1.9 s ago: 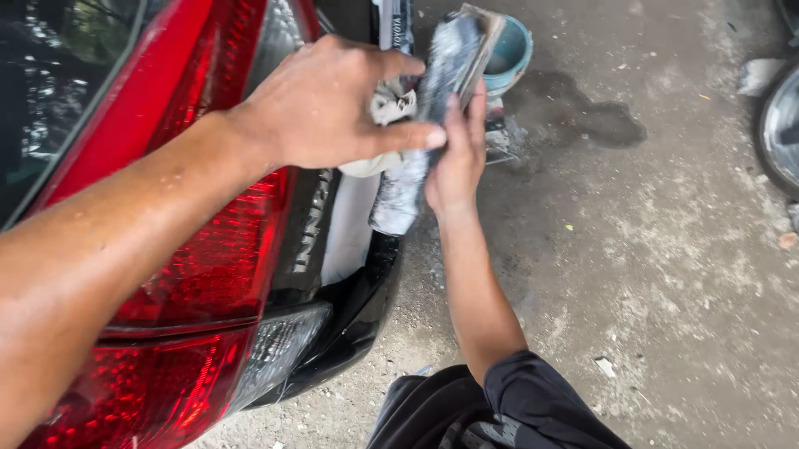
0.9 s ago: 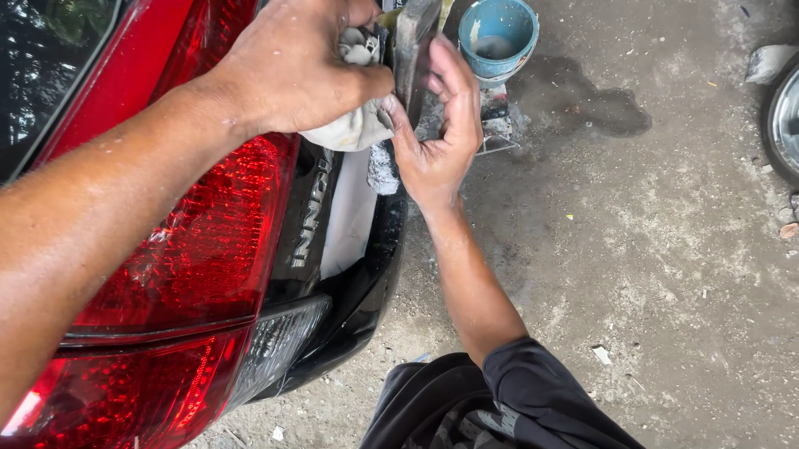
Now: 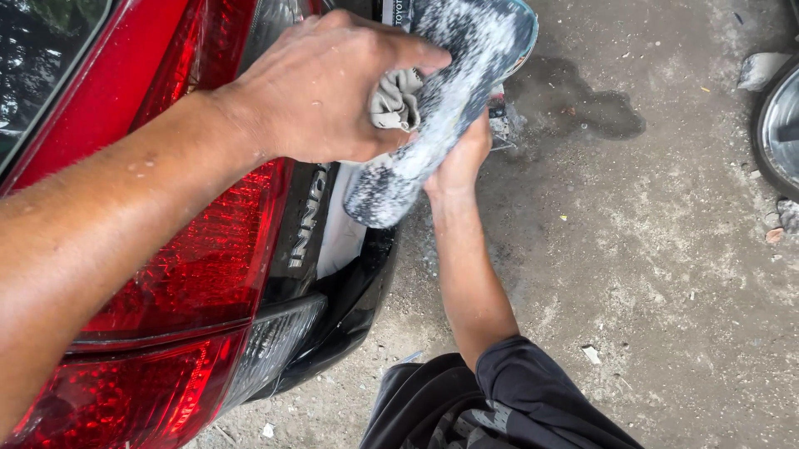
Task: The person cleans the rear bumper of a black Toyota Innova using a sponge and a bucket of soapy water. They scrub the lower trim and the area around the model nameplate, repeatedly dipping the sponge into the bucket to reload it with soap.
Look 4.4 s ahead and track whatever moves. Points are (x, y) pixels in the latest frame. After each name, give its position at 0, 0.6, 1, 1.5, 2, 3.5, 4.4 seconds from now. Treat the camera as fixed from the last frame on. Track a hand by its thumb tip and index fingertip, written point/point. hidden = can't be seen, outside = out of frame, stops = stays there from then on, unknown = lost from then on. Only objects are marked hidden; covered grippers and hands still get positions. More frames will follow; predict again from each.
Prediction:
sanding block wrapped in gray sandpaper: (439, 110) (429, 125) (455, 108) (457, 113) (461, 143) (367, 181) (353, 216)
crumpled white cloth: (393, 106) (372, 130) (399, 114) (410, 123) (386, 133) (359, 105) (353, 84)
left hand: (396, 139)/(439, 52) (421, 114)/outside (411, 139)/outside (416, 147)/outside (436, 142)/(479, 5) (320, 83)/(326, 77) (313, 53)/(324, 44)
right hand: (477, 93)/(454, 69) (468, 120)/(450, 94) (450, 132)/(496, 72) (443, 133)/(503, 70) (514, 133)/(476, 105) (362, 182)/(375, 163) (354, 207)/(364, 182)

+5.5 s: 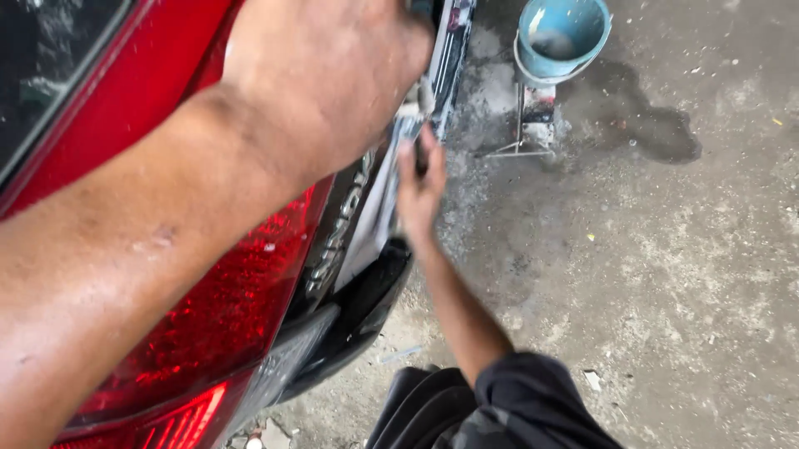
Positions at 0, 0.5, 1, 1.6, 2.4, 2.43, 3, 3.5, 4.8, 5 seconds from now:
sanding block wrapped in gray sandpaper: (407, 160) (397, 177) (406, 190) (413, 174) (407, 193) (407, 196) (394, 222) (396, 213) (408, 176) (379, 213)
crumpled white cloth: (417, 100) (426, 103) (424, 115) (426, 113) (413, 127) (412, 127) (421, 133) (425, 133) (418, 127) (415, 122)
left hand: (369, 64)/(382, 52) (380, 72)/(392, 62) (392, 71)/(404, 56) (377, 100)/(387, 90) (364, 109)/(370, 104) (363, 107)/(369, 102) (365, 110)/(374, 102) (371, 101)/(384, 90) (361, 99)/(380, 81) (367, 97)/(375, 89)
right hand: (404, 152)/(418, 132) (401, 143)/(417, 130) (412, 138)/(423, 127) (418, 142)/(420, 132) (416, 162)/(418, 149) (417, 158)/(419, 145) (408, 168)/(412, 159) (407, 169)/(416, 157) (415, 139)/(429, 118) (384, 208)/(409, 171)

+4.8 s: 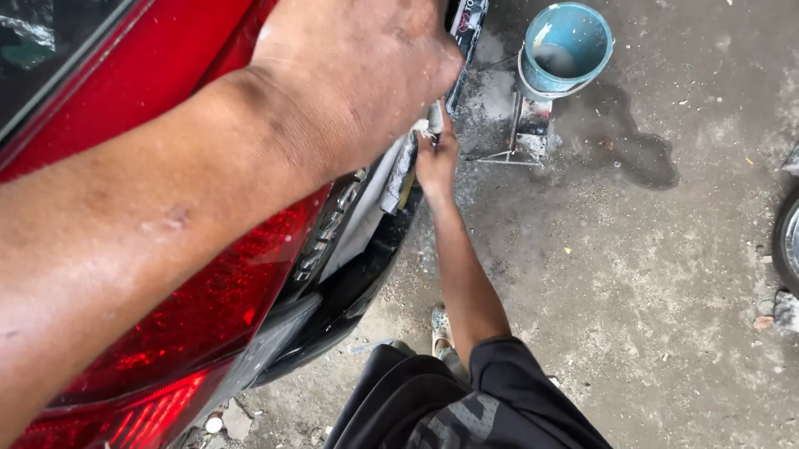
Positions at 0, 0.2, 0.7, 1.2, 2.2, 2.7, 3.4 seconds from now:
sanding block wrapped in gray sandpaper: (404, 168) (373, 203) (384, 212) (395, 191) (378, 208) (384, 194) (370, 230)
crumpled white cloth: (429, 121) (427, 115) (422, 139) (419, 118) (421, 112) (420, 120) (429, 120)
left hand: (376, 85)/(397, 69) (382, 85)/(390, 77) (378, 96)/(380, 89) (357, 86)/(364, 80) (370, 82)/(379, 77) (370, 83)/(379, 74) (367, 83)/(383, 70)
right hand: (416, 133)/(432, 113) (379, 198)/(407, 164) (398, 174)/(410, 163) (404, 149)/(418, 136) (396, 152)/(406, 147) (396, 159)/(411, 146) (399, 185)/(417, 166)

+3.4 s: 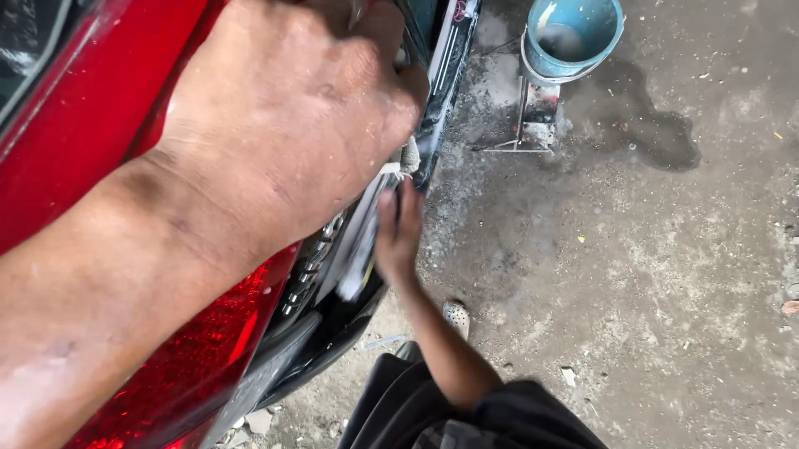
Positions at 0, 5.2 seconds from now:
sanding block wrapped in gray sandpaper: (367, 243) (399, 176)
crumpled white cloth: (403, 158) (397, 66)
left hand: (331, 125)/(350, 108) outside
right hand: (394, 195)/(412, 174) (415, 133)/(406, 143)

